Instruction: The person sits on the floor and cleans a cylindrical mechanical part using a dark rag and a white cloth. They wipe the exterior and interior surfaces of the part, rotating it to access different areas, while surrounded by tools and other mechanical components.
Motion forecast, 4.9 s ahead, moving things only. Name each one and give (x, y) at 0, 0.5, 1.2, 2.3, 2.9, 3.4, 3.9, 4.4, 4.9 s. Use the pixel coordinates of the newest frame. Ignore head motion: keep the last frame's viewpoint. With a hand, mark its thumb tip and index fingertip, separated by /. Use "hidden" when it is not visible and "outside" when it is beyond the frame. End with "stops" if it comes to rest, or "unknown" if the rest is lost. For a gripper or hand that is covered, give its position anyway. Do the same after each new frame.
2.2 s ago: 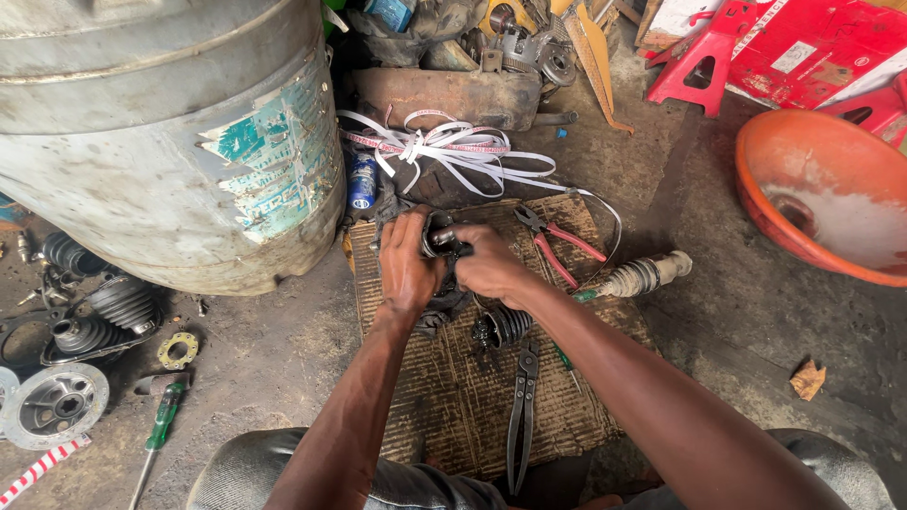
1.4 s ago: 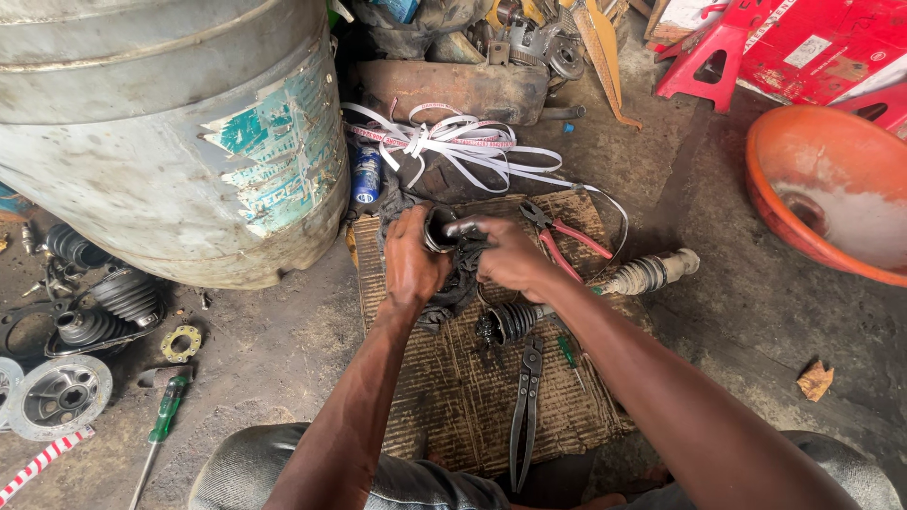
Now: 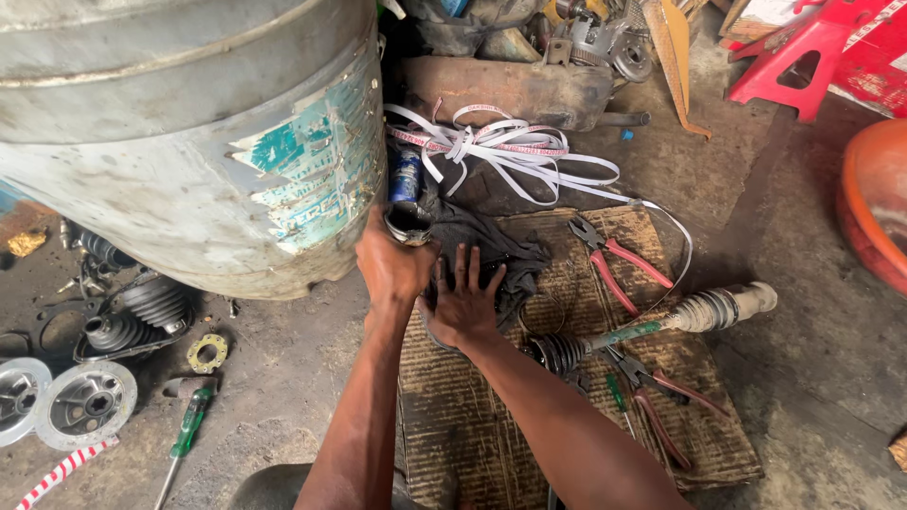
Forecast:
metal CV joint housing with splined shaft: (410, 224) (413, 232) (417, 233) (422, 237) (521, 277) (508, 265) (494, 264) (501, 259) (391, 219)
dark greasy rag: (489, 255) (487, 264) (492, 270) (487, 273) (531, 376) stops
left hand: (434, 239)/(399, 211) (440, 248)/(404, 218) (446, 253)/(405, 213) (454, 260)/(421, 222) (537, 294)/(526, 239) (536, 289)/(518, 228) (514, 281)/(512, 223) (508, 274)/(492, 228) (433, 220)/(378, 200)
right hand: (417, 301)/(440, 259) (449, 322)/(449, 317) (453, 325)/(431, 285) (454, 335)/(453, 320) (603, 324)/(603, 270) (602, 273)/(524, 271) (563, 304)/(529, 289) (500, 340)/(476, 279) (546, 327)/(511, 270)

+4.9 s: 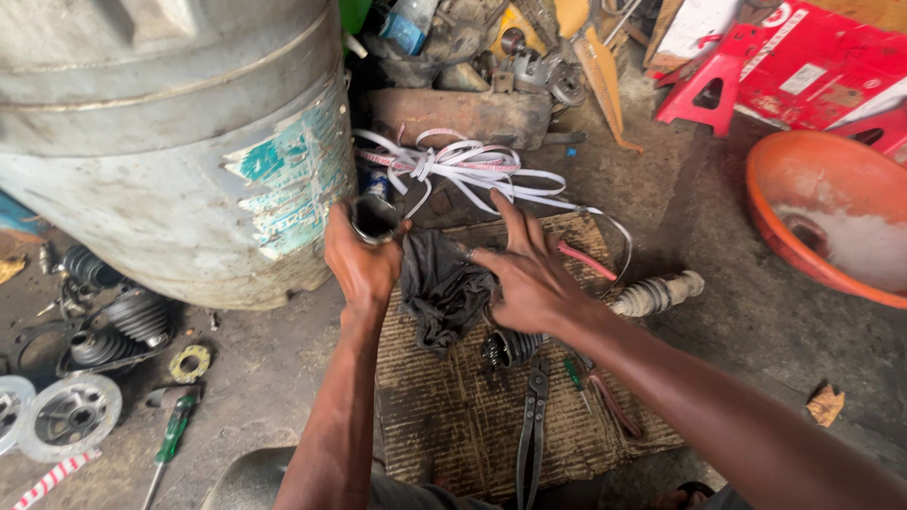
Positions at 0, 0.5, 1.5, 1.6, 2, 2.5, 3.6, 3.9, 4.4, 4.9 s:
metal CV joint housing with splined shaft: (374, 220) (346, 209) (360, 209) (362, 210) (365, 212) (405, 228) (459, 251) (456, 252) (456, 247) (448, 249)
dark greasy rag: (444, 288) (465, 272) (456, 263) (453, 262) (448, 260) (474, 267) (467, 298) stops
left hand: (411, 220)/(362, 203) (383, 209)/(340, 196) (399, 212)/(349, 195) (400, 214)/(353, 197) (404, 216)/(357, 197) (448, 232)/(404, 199) (461, 272)/(460, 220) (464, 264)/(456, 222) (461, 266)/(451, 225) (457, 271)/(451, 222)
right hand: (511, 307)/(480, 260) (414, 305)/(461, 296) (423, 314)/(418, 295) (433, 313)/(424, 304) (418, 310)/(443, 287) (437, 335)/(437, 311) (515, 268)/(465, 256) (515, 269)/(459, 244) (506, 283)/(459, 251) (483, 285)/(445, 256)

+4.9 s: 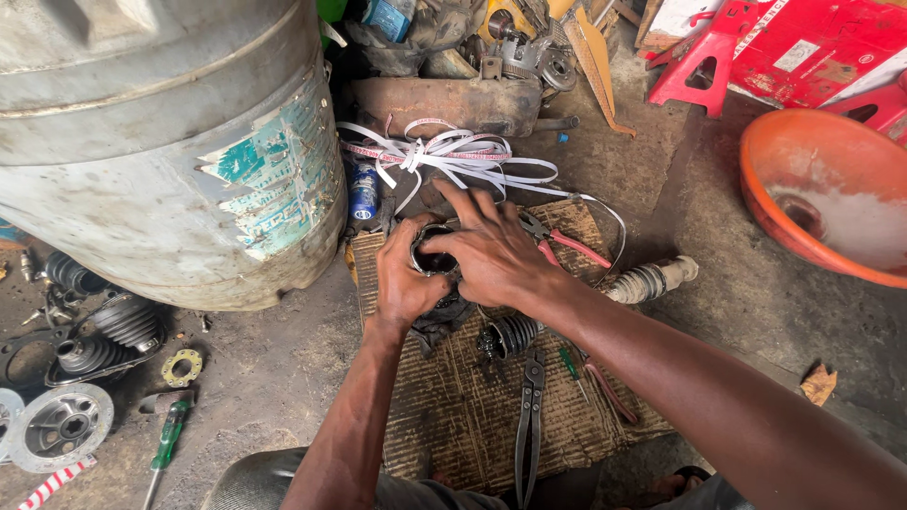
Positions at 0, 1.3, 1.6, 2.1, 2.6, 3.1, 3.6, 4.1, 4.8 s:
metal CV joint housing with splined shaft: (432, 249) (442, 254) (444, 256) (441, 254) (401, 239) (409, 242) (441, 246) (422, 284) (429, 276)
dark greasy rag: (446, 310) (446, 310) (446, 310) (446, 310) (439, 279) (439, 278) (439, 295) stops
left hand: (442, 271)/(435, 221) (437, 278)/(443, 229) (436, 279)/(441, 229) (426, 272)/(438, 231) (410, 245)/(391, 212) (420, 258)/(404, 224) (470, 273)/(442, 232) (436, 258)/(433, 257) (412, 243)/(428, 253)
right hand: (470, 285)/(430, 257) (503, 247)/(449, 261) (532, 266)/(470, 253) (538, 266)/(489, 258) (489, 293)/(475, 272) (490, 292)/(492, 270) (527, 272)/(519, 225) (622, 456)/(605, 403) (649, 232)/(626, 231)

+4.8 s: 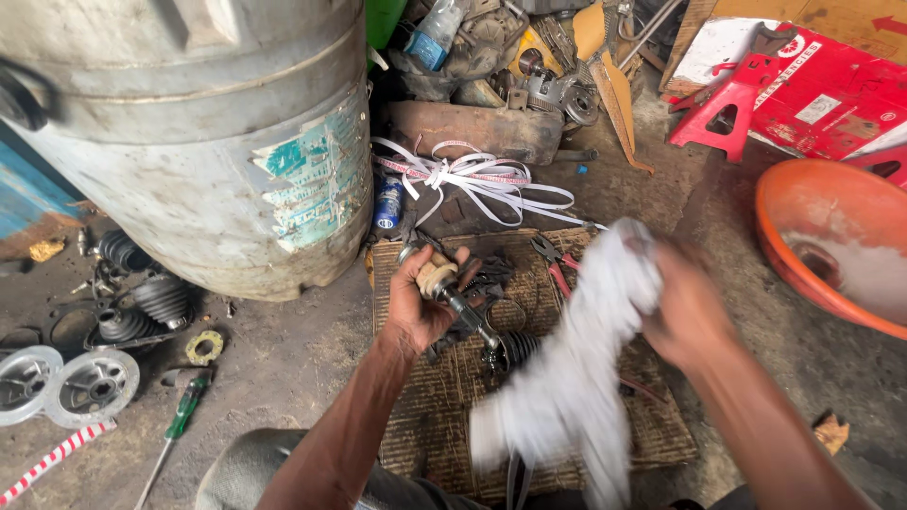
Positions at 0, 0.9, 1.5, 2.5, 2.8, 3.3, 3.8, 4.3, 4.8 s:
metal CV joint housing with splined shaft: (441, 280) (450, 278) (433, 261) (417, 261) (409, 260) (410, 262) (410, 257) stops
white cloth: (584, 354) (490, 263) (459, 298) (471, 331) (510, 340) (534, 290) (475, 290) (459, 291) (466, 287)
left hand: (427, 248)/(442, 259) (448, 265)/(471, 250) (439, 238)/(454, 233) (409, 230)/(419, 233) (396, 228)/(403, 231) (397, 234)/(408, 231) (400, 230)/(404, 230) stops
right hand: (641, 251)/(621, 249) (491, 264)/(483, 238) (452, 298)/(474, 266) (448, 308)/(443, 313) (488, 324)/(515, 303) (521, 291)/(531, 255) (471, 305)/(488, 272) (459, 296)/(459, 268) (463, 284)/(464, 271)

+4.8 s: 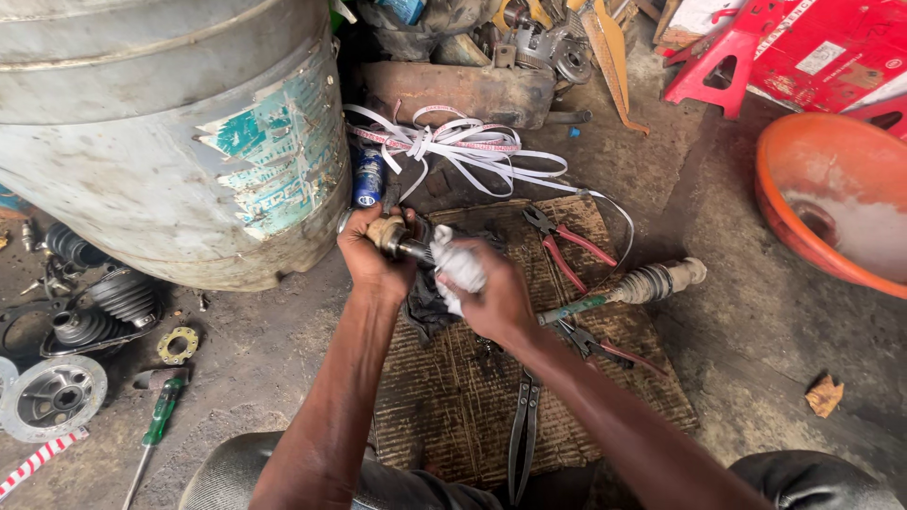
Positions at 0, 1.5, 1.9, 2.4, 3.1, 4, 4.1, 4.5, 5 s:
metal CV joint housing with splined shaft: (388, 235) (417, 238) (414, 232) (396, 237) (405, 238) (395, 239) (395, 240) (411, 242) (433, 232)
white cloth: (456, 268) (458, 312) (451, 303) (442, 274) (459, 322) (473, 291) (470, 281) (454, 250) (467, 246)
left hand: (376, 206)/(379, 206) (408, 205)/(420, 214) (402, 198)/(419, 208) (380, 203)/(403, 209) (389, 207)/(407, 213) (377, 204)/(391, 204) (379, 206)/(394, 203) (388, 205)/(415, 207) (421, 201)/(450, 203)
right hand: (453, 265)/(454, 250) (431, 276)/(443, 269) (430, 270)/(448, 254) (427, 292)/(451, 286) (472, 273)/(443, 262) (520, 300)/(486, 279) (525, 278)/(500, 274) (455, 245)/(453, 222) (448, 276)/(480, 214)

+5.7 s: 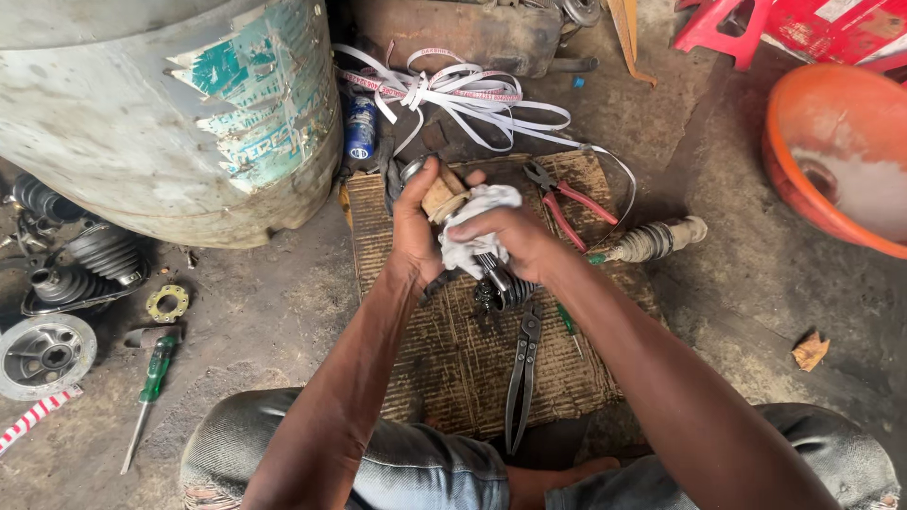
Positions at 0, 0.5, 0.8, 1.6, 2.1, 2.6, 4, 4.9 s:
metal CV joint housing with splined shaft: (444, 197) (441, 200) (431, 201) (429, 195) (433, 205) (414, 202) (418, 199) (419, 209)
white cloth: (478, 229) (476, 232) (473, 234) (506, 258) (501, 265) (506, 277) (504, 261) (469, 254)
left hand: (431, 160)/(458, 177) (430, 163)/(450, 176) (419, 156)/(433, 167) (417, 155)/(431, 168) (425, 165)/(434, 173) (391, 163)/(414, 172) (406, 161)/(417, 170) (402, 192)/(415, 171)
right hand: (456, 232)/(451, 215) (451, 238)/(451, 216) (450, 252)/(452, 230) (482, 266)/(521, 215) (478, 269)/(484, 247) (489, 283)/(486, 272) (487, 261)/(494, 247) (464, 185)/(470, 164)

